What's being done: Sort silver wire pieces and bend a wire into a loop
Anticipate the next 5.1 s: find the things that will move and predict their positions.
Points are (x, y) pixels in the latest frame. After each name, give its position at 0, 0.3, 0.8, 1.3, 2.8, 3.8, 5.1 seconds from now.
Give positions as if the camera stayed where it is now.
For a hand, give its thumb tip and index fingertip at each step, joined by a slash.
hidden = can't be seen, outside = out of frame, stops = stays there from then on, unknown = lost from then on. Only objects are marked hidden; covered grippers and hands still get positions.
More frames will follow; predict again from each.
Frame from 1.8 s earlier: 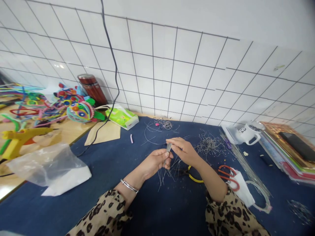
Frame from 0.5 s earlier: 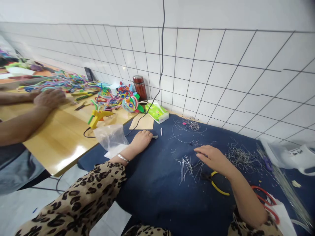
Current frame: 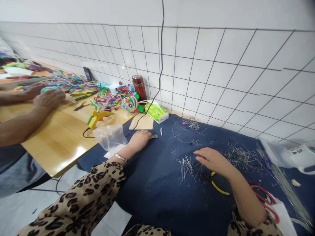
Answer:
bunch of short silver wire pieces: (188, 168) (188, 168) (188, 168) (188, 168) (190, 163) (197, 166) (193, 153)
left hand: (152, 137)/(150, 138) (151, 137)/(149, 138) (156, 144)/(155, 143) (183, 167)/(184, 169) (187, 160)/(187, 161) (195, 169)/(191, 167) (191, 156)/(192, 156)
right hand: (197, 157)/(193, 154) (199, 157)/(194, 154) (208, 161)/(207, 164) (205, 168)/(198, 160) (199, 166)/(199, 167) (207, 167)/(204, 166) (203, 165)/(203, 167)

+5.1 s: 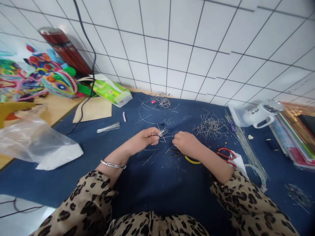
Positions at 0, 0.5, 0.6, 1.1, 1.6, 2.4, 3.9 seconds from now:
bunch of short silver wire pieces: (162, 134) (157, 129) (156, 129) (152, 124) (158, 128) (159, 129) (164, 136)
left hand: (159, 138)/(161, 137) (157, 132)/(158, 134) (156, 132)/(158, 133) (152, 128)/(159, 128) (156, 130)/(161, 131) (159, 133)/(163, 135) (162, 139)/(165, 142)
right hand: (175, 143)/(176, 145) (175, 144)/(173, 143) (175, 144)/(173, 144) (173, 139)/(172, 139) (161, 136)/(162, 135) (158, 140)/(159, 141) (163, 138)/(163, 141)

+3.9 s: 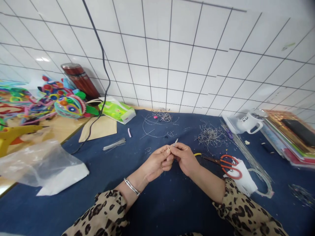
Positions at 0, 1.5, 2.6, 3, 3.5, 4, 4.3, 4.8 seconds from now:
bunch of short silver wire pieces: (173, 146) (160, 146) (168, 147) (168, 148) (176, 144) (176, 144) (174, 144) (166, 152)
left hand: (171, 149)/(173, 151) (156, 141)/(164, 145) (160, 144)/(163, 140) (160, 145)/(164, 140) (161, 147)/(161, 140) (165, 154)/(164, 146) (153, 143)/(151, 136) (164, 152)/(164, 141)
right hand: (171, 148)/(171, 151) (168, 150)/(166, 151) (169, 150)/(166, 151) (171, 149)/(169, 150) (177, 144)/(175, 146) (176, 145)/(174, 148) (173, 147)/(170, 146) (166, 155)/(163, 156)

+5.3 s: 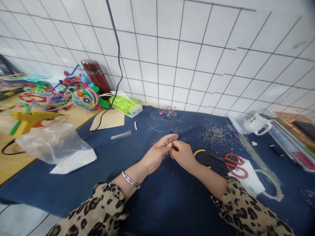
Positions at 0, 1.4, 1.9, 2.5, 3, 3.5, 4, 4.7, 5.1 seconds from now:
bunch of short silver wire pieces: (172, 144) (172, 149) (172, 147) (172, 150) (162, 147) (168, 143) (169, 145) stops
left hand: (173, 144)/(177, 136) (175, 155)/(178, 151) (173, 153)/(177, 140) (172, 153)/(175, 136) (168, 153)/(170, 149) (169, 153)/(171, 152) (169, 153)/(171, 154) stops
right hand: (171, 147)/(170, 152) (174, 148)/(172, 148) (172, 152)/(173, 147) (174, 150)/(173, 152) (164, 148)/(165, 148) (167, 142)/(165, 136) (169, 139)/(160, 139) (164, 151)/(158, 139) (172, 146)/(166, 142)

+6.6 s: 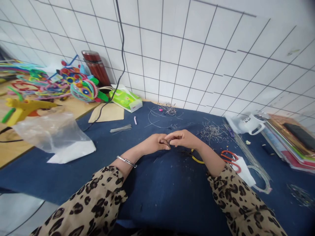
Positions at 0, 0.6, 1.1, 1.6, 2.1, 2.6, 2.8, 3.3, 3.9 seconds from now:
bunch of short silver wire pieces: (167, 142) (167, 141) (164, 139) (141, 125) (124, 126) stops
left hand: (169, 149)/(170, 146) (171, 149)/(172, 142) (164, 142)/(167, 138) (145, 127)/(148, 125) (123, 129)/(122, 127) (123, 127)/(122, 128) (123, 125)/(122, 125) (123, 124)/(124, 121) (126, 130)/(123, 129)
right hand: (171, 143)/(165, 140) (169, 144)/(168, 146) (167, 139)/(167, 141) stops

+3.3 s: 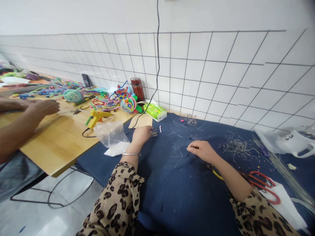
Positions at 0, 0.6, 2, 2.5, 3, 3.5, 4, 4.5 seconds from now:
single thin silver wire: hidden hidden hidden (180, 148) (188, 147) (186, 148) stops
left hand: (151, 132)/(152, 130) (153, 137)/(151, 136) (150, 134)/(151, 134) (180, 141)/(180, 143) (187, 146)/(187, 148) (187, 149)/(186, 152) (187, 153)/(188, 153) (189, 154)/(189, 156)

